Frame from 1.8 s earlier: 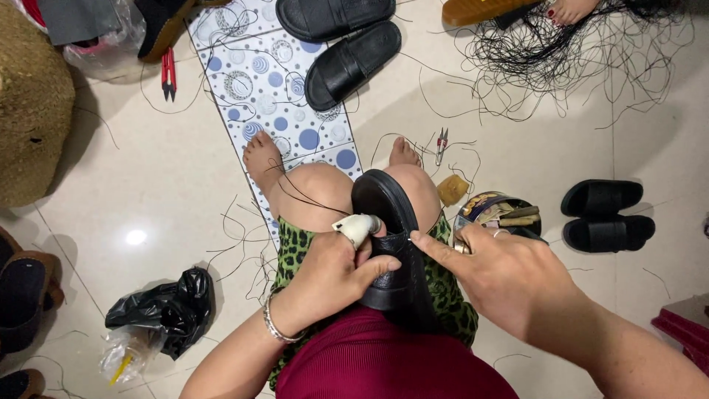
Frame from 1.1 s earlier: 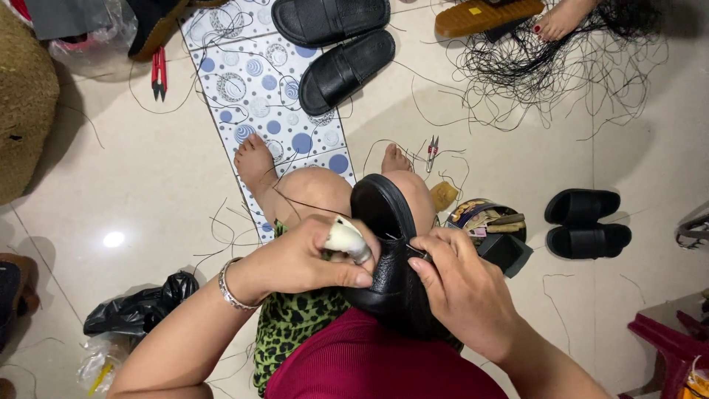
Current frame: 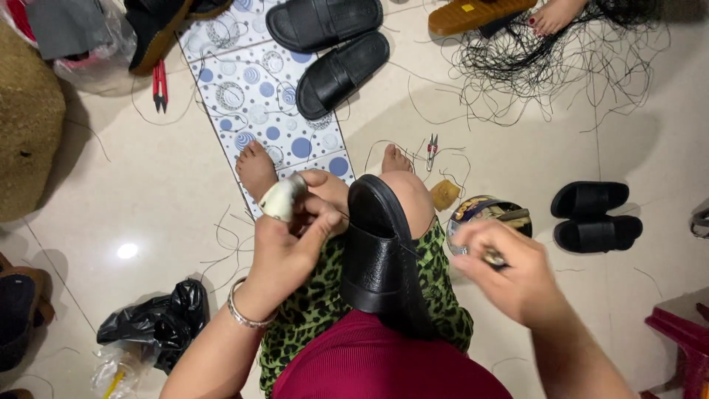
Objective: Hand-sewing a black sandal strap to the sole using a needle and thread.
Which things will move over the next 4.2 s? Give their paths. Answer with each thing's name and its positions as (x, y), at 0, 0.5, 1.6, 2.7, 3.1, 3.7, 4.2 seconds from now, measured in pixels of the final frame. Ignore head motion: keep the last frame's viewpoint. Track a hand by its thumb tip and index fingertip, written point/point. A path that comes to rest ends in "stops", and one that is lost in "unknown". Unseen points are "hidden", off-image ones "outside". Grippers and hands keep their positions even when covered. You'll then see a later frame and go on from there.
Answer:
black slide sandal: (384, 257) (384, 257) (384, 257) (395, 266) (393, 269) (397, 255) (403, 254)
sewing awl with hooked needle: (487, 256) hidden hidden (462, 246) (451, 241) (417, 234) (421, 238)
black sewing thread: (352, 225) (329, 215) (333, 204) hidden hidden hidden hidden
left hand: (340, 220)/(327, 179) (292, 220)/(289, 196) (353, 220)/(314, 226) (394, 233)/(399, 202) (396, 224)/(398, 199) (366, 254)/(365, 244) (373, 288)/(379, 269)
right hand: (450, 274)/(465, 272) (530, 193)/(533, 188) (463, 231)/(463, 271) (478, 272)/(438, 240) (465, 262)/(430, 234) (430, 240)/(438, 240) (433, 244)/(442, 242)

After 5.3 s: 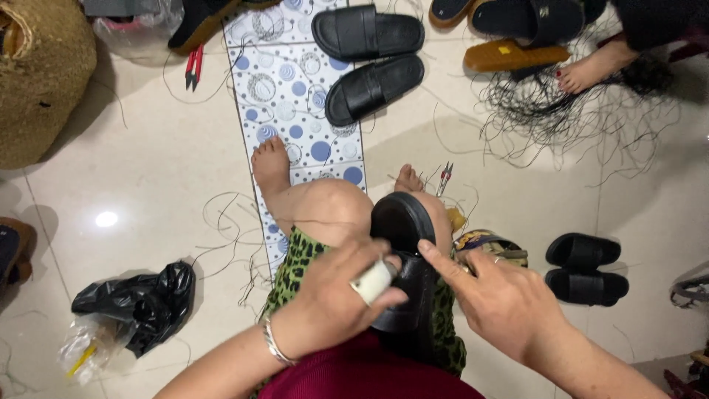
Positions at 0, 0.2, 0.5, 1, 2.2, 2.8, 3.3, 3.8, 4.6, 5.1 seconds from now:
sewing awl with hooked needle: (463, 266) (453, 265) (419, 258) (424, 261) (516, 287) hidden hidden hidden hidden (399, 179)
black sewing thread: (271, 219) (321, 225) (327, 232) hidden (352, 229) (436, 246) (448, 246) (342, 185) (328, 201) (348, 233)
left hand: (404, 286)/(392, 261) (412, 299)/(409, 271) (402, 295)/(402, 279) (380, 290)/(392, 275) (319, 225)/(315, 205) (365, 253)/(373, 240) (334, 218)/(360, 210) (217, 63)/(242, 71) (234, 232)/(218, 218) (378, 280)/(363, 255)
right hand: (464, 280)/(428, 241) (459, 278)/(422, 242) (435, 273)/(424, 245) (440, 273)/(434, 247) (487, 297)/(485, 287) (521, 205)/(514, 206) (496, 250)/(492, 242) (465, 228)/(450, 258) (413, 211)/(408, 171) (393, 194)/(391, 164)

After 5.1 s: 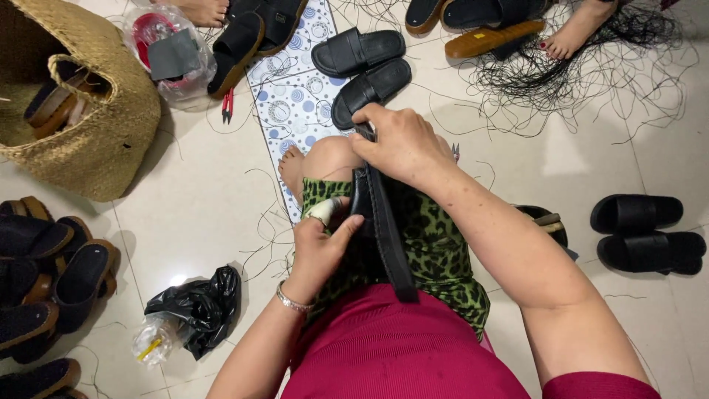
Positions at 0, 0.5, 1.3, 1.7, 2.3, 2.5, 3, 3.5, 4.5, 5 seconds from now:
black slide sandal: (380, 216) (379, 226) (380, 223) (377, 216) (385, 192) (419, 211) (409, 221) (375, 215) stops
sewing awl with hooked needle: (364, 131) (364, 160) hidden hidden hidden hidden hidden hidden (434, 205) (437, 203)
black sewing thread: (332, 181) hidden hidden hidden (335, 211) (328, 214) (324, 216) (248, 216) hidden hidden
left hand: (363, 219)/(349, 202) (369, 242)/(361, 230) (376, 234)/(356, 192) (354, 228)/(346, 229) (314, 223)/(316, 212) (304, 224)/(310, 214) (300, 226)/(307, 221) (216, 222)/(221, 222) (380, 196)/(383, 171) (383, 195)/(379, 178)
right hand: (360, 140)/(358, 123) (360, 168)/(355, 151) (364, 170)/(363, 145) (376, 243)/(385, 181) (411, 227)/(422, 185) (448, 213)/(439, 200) (434, 221)/(409, 205) (383, 250)/(407, 200) (445, 223)/(405, 204) (445, 221)/(409, 202)

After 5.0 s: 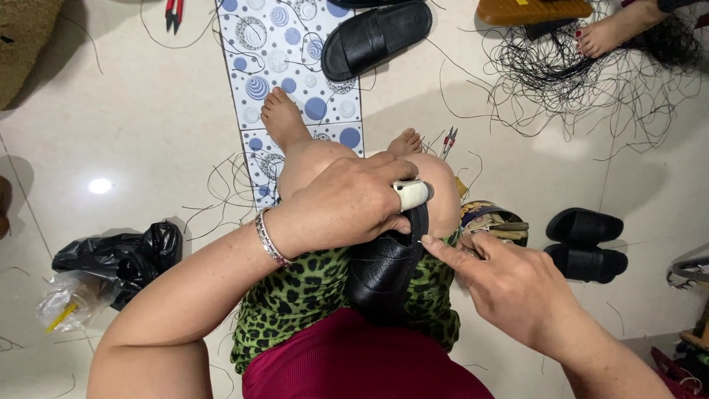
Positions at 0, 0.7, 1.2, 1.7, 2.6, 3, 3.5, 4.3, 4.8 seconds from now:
black slide sandal: (387, 255) (384, 255) (399, 244) (394, 260) (402, 256) (399, 264) stops
sewing awl with hooked needle: (463, 248) (456, 248) (430, 242) (432, 257) (427, 286) (425, 298) (528, 277) (462, 273) (465, 268)
black sewing thread: hidden (323, 265) (352, 275) (382, 285) (431, 263) (415, 256) (396, 247) (417, 255) (336, 204)
left hand: (397, 224)/(397, 203) (399, 221)/(396, 202) (408, 261)/(403, 234) (388, 255)/(396, 243) (387, 232)/(396, 213) (407, 295)/(411, 262) (314, 250)/(318, 226) (384, 306)/(406, 307) (254, 102)/(291, 109)
right hand: (465, 269)/(430, 240) (462, 265)/(429, 240) (431, 250)/(435, 232) (429, 263)/(438, 242) (463, 285)/(477, 307) (405, 283)/(405, 269) (515, 238)/(518, 239) (441, 273)/(436, 239) (490, 217)/(481, 254)

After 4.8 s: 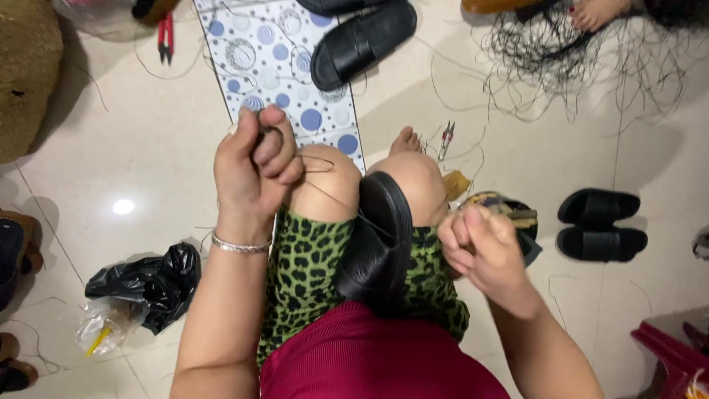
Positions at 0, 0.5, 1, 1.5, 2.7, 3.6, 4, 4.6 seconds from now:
sewing awl with hooked needle: (459, 250) (461, 244) (462, 238) (452, 230) (486, 257) (560, 206) hidden hidden
black sewing thread: (330, 197) (231, 212) (381, 232) (381, 232) (426, 251) (396, 229) (378, 239) (379, 247)
left hand: (243, 106)/(278, 110) (135, 186)/(139, 203) (390, 224)/(409, 184) (397, 212)/(405, 186) (379, 239)/(391, 213) (354, 259)/(358, 251) (337, 260)/(326, 265) (319, 282)/(296, 290)
right hand: (479, 198)/(473, 236) (480, 257)/(466, 216) (463, 257)/(427, 230) (453, 240)/(429, 224) (518, 282)/(473, 239) (548, 190)/(556, 192) (536, 183)/(526, 192) (684, 163)/(689, 161)

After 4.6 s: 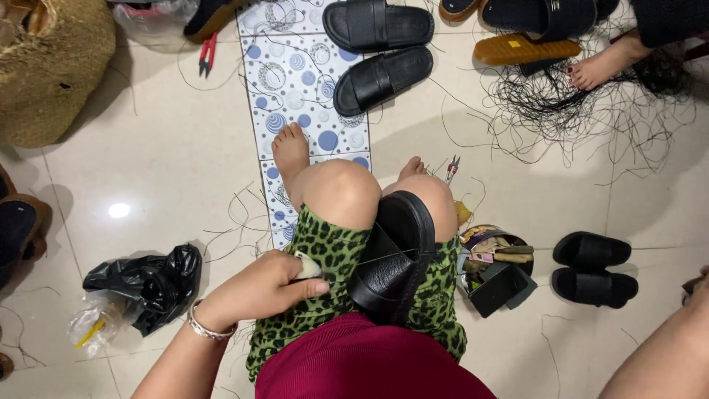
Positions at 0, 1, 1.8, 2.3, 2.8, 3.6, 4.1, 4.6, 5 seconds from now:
sewing awl with hooked needle: hidden (502, 253) (469, 250) (459, 246) (428, 238) (530, 260) (487, 285) (482, 272) (478, 262)
black sewing thread: (382, 257) (343, 196) (393, 242) (393, 242) (401, 246) (408, 242) (437, 266) (387, 270) (315, 163)
left hand: (325, 285)/(302, 292) (426, 280)/(425, 237) (403, 234)/(423, 210) (410, 222)/(415, 215) (389, 261)/(379, 256) (388, 235)/(387, 196) (377, 220)/(373, 193) (344, 269)/(322, 283) (213, 82)/(265, 78)
right hand: (670, 199)/(674, 197) (469, 260)/(460, 234) (475, 272)/(436, 245) (469, 264)/(440, 242) (437, 246)/(448, 242) (517, 273)/(497, 243) (456, 285)/(439, 278) outside/(701, 212) (453, 257)/(436, 270)

